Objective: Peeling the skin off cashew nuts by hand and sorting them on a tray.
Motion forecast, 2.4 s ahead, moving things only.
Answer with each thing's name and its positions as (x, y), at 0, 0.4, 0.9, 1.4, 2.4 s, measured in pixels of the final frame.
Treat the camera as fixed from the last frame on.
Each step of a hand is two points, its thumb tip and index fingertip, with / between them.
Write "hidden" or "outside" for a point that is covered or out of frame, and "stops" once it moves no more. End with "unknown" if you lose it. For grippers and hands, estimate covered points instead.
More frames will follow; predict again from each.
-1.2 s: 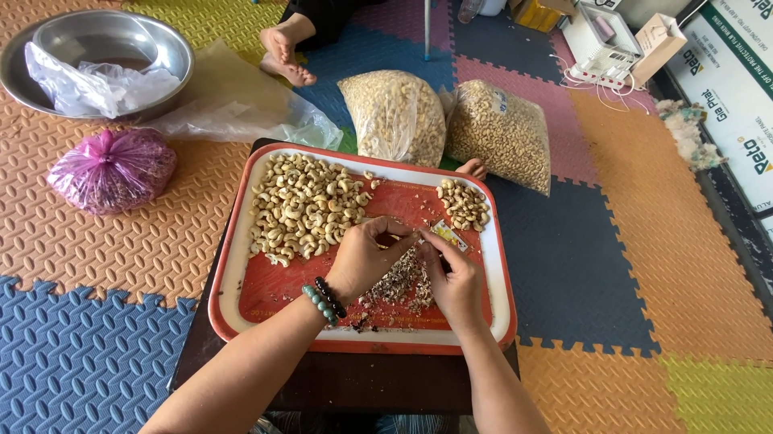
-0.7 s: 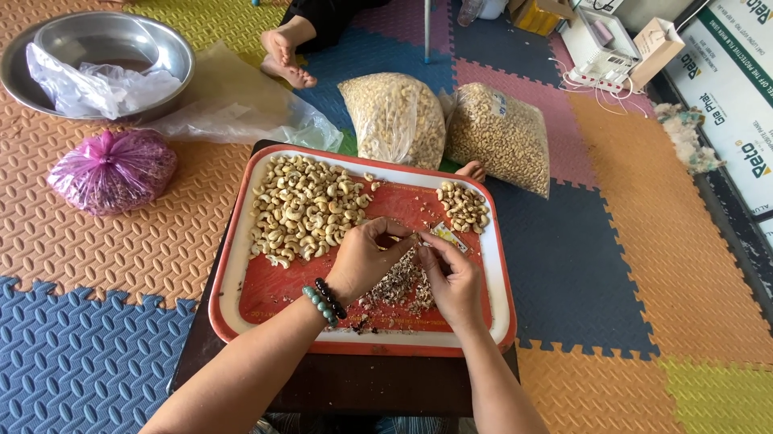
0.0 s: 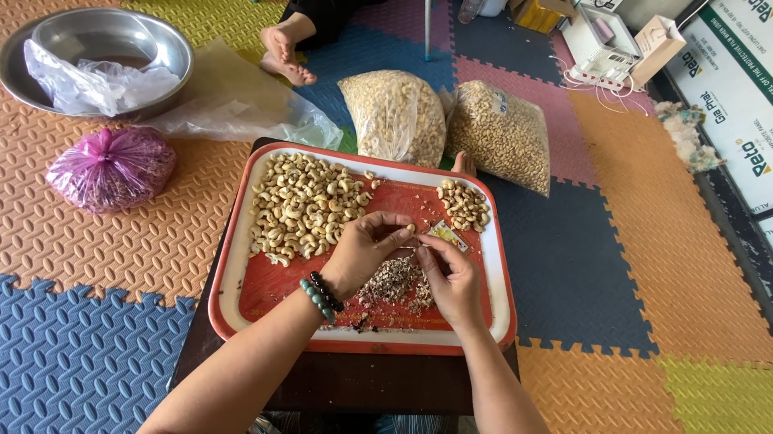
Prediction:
left hand: (405, 230)/(407, 221) (408, 238)/(411, 228) (410, 241)/(408, 229) (403, 231)/(405, 228) (409, 246)/(415, 227)

